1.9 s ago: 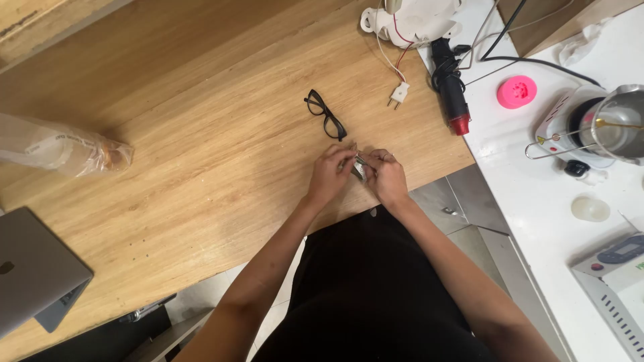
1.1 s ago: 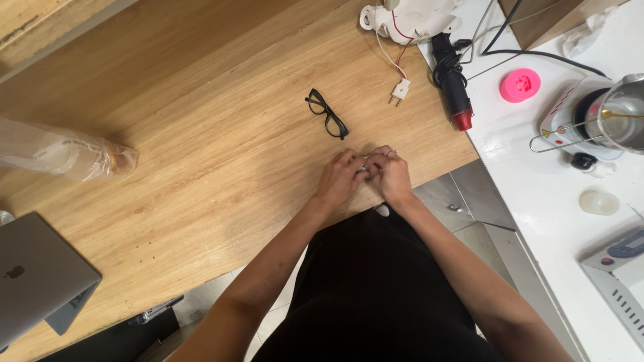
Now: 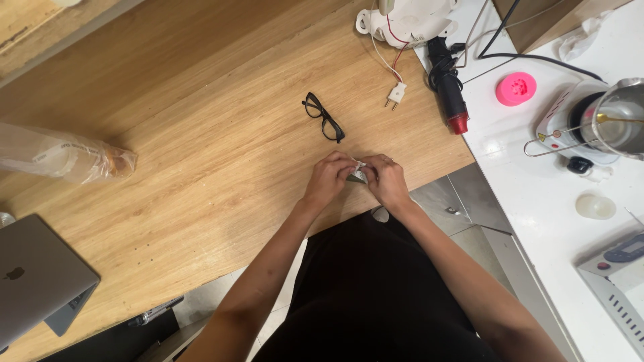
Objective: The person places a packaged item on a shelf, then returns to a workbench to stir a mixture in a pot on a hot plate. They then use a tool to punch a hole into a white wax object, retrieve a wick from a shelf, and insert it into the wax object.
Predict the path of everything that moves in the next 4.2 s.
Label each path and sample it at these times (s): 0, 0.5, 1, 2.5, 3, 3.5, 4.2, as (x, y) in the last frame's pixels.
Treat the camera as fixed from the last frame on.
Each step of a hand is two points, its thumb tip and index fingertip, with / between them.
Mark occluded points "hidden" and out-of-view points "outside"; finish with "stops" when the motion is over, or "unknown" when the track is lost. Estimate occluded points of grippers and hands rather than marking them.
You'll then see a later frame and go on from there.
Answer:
left hand: (352, 170)/(357, 163) (353, 170)/(355, 170) (350, 174)/(356, 172) (352, 179)/(357, 172) (352, 178)/(361, 170) (347, 173)/(346, 156) (328, 167)/(334, 165)
right hand: (364, 169)/(362, 160) (362, 171)/(362, 167) (367, 171)/(369, 170) (366, 172)/(370, 176) (366, 170)/(370, 172) (370, 175)/(373, 171) (355, 193)/(364, 152)

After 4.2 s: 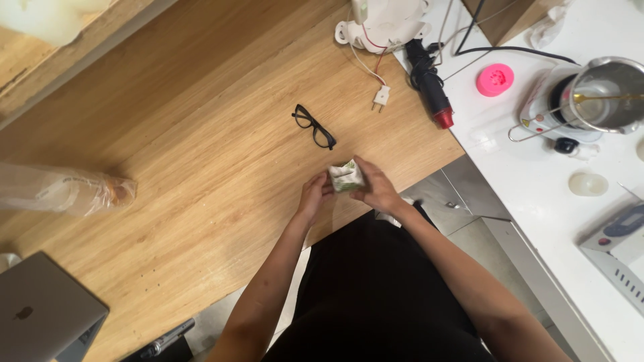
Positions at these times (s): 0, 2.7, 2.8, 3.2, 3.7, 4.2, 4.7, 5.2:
green and white leaf-print gift box: (346, 177) outside outside outside hidden hidden hidden hidden
left hand: (323, 174)/(330, 171) outside outside outside unknown

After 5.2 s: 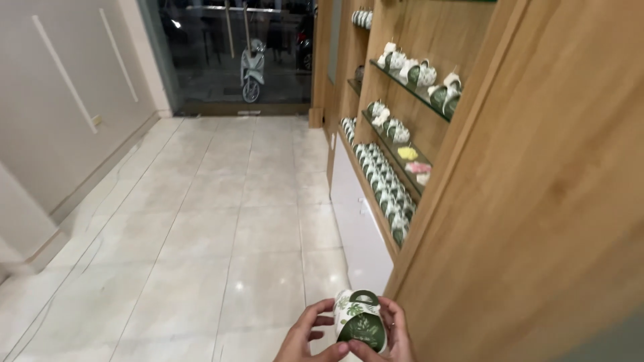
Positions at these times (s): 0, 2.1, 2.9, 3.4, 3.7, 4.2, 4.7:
green and white leaf-print gift box: (360, 320) (360, 14) (363, 13) (364, 14) (364, 14) hidden hidden
left hand: (343, 344)/(330, 301) (360, 21)/(364, 14) (360, 30)/(361, 15) (359, 36)/(359, 22) (347, 67)/(354, 55) (333, 83)/(326, 91) (381, 319)/(360, 353)
right hand: (353, 340)/(379, 295) (353, 74)/(360, 66) (363, 28)/(364, 16) (360, 44)/(362, 29) (345, 87)/(348, 76) (303, 136)/(310, 151) (318, 214)/(321, 222)

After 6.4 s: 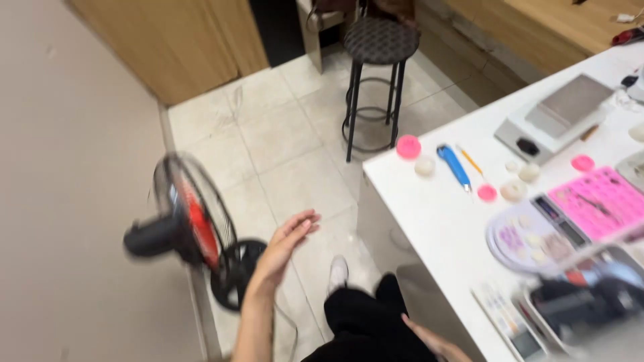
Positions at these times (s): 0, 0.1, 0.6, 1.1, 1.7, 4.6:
left hand: (304, 226)/(319, 217) (302, 182)/(322, 181) (303, 66)/(314, 73) outside outside/(502, 5) outside
right hand: (393, 299)/(396, 311) (373, 251)/(377, 254) (346, 104)/(348, 105) (424, 82)/(428, 86) (565, 24)/(573, 30) (429, 104)/(440, 106)

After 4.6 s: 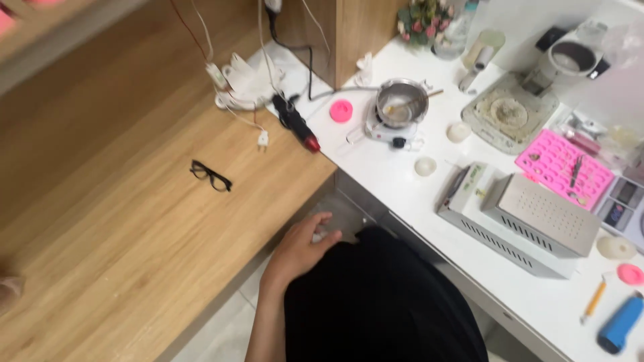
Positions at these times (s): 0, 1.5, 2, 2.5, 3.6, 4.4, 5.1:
thin gold stirring spoon: (415, 101) (411, 92) (425, 80) (425, 84) (404, 84) (407, 77) (405, 77)
left hand: (339, 234)/(330, 216) (372, 125)/(362, 109) stops
right hand: outside/(475, 340) (430, 86)/(428, 89) (441, 81)/(436, 79) (442, 86)/(437, 86) (410, 73)/(406, 80) (407, 68)/(406, 74) (407, 68)/(407, 74)

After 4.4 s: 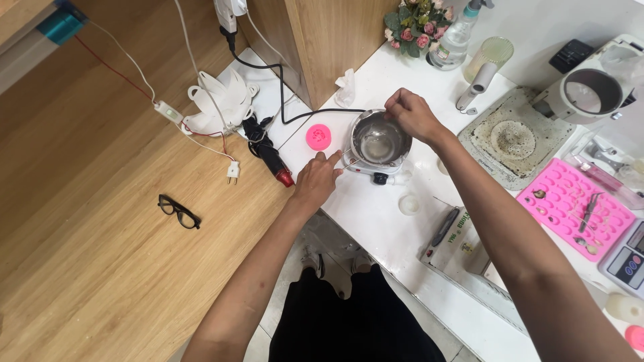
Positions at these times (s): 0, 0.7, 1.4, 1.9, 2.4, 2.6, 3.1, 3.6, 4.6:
thin gold stirring spoon: (385, 119) (381, 122) (393, 121) (406, 128) (409, 131) (409, 137) (405, 139) (389, 143) (400, 134)
right hand: (388, 104)/(388, 110) (386, 106)/(388, 111) (397, 108)/(397, 109) (410, 111)/(410, 116) (419, 112)/(422, 118) (420, 118)/(418, 127) (421, 119)/(415, 126) (408, 126)/(403, 133) (417, 136)/(409, 132)

